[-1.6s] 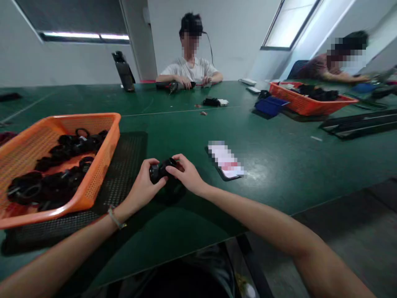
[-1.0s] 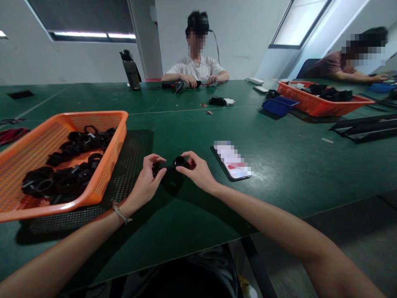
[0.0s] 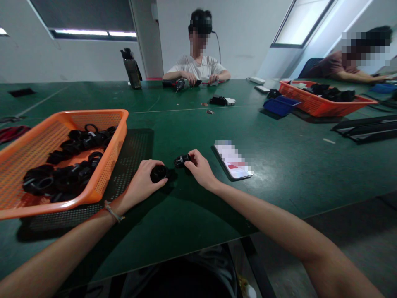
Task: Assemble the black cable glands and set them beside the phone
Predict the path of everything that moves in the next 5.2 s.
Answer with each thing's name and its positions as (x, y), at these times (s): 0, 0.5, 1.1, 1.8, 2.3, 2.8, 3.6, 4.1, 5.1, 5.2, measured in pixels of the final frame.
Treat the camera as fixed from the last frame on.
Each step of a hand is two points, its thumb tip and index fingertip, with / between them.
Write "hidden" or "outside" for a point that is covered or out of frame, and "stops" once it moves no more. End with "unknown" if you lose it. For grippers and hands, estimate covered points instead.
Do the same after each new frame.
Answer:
black threaded cable gland body: (182, 161) (178, 163) (175, 167) stops
left hand: (166, 177)/(164, 168) (162, 175)/(161, 157) (163, 175)/(165, 164) (167, 176)/(169, 162) (169, 177)/(170, 164) (168, 178)/(169, 164) (168, 178)/(171, 166) (169, 177)/(171, 162) (170, 178)/(167, 164) (169, 177)/(167, 164)
right hand: (185, 162)/(187, 161) (182, 169)/(184, 163) (181, 172)/(181, 165) (181, 174)/(178, 166) (180, 176)/(177, 168) (177, 174)/(173, 168) (177, 173)/(173, 165) (178, 175)/(171, 162) (179, 176)/(174, 165) (179, 175)/(174, 164)

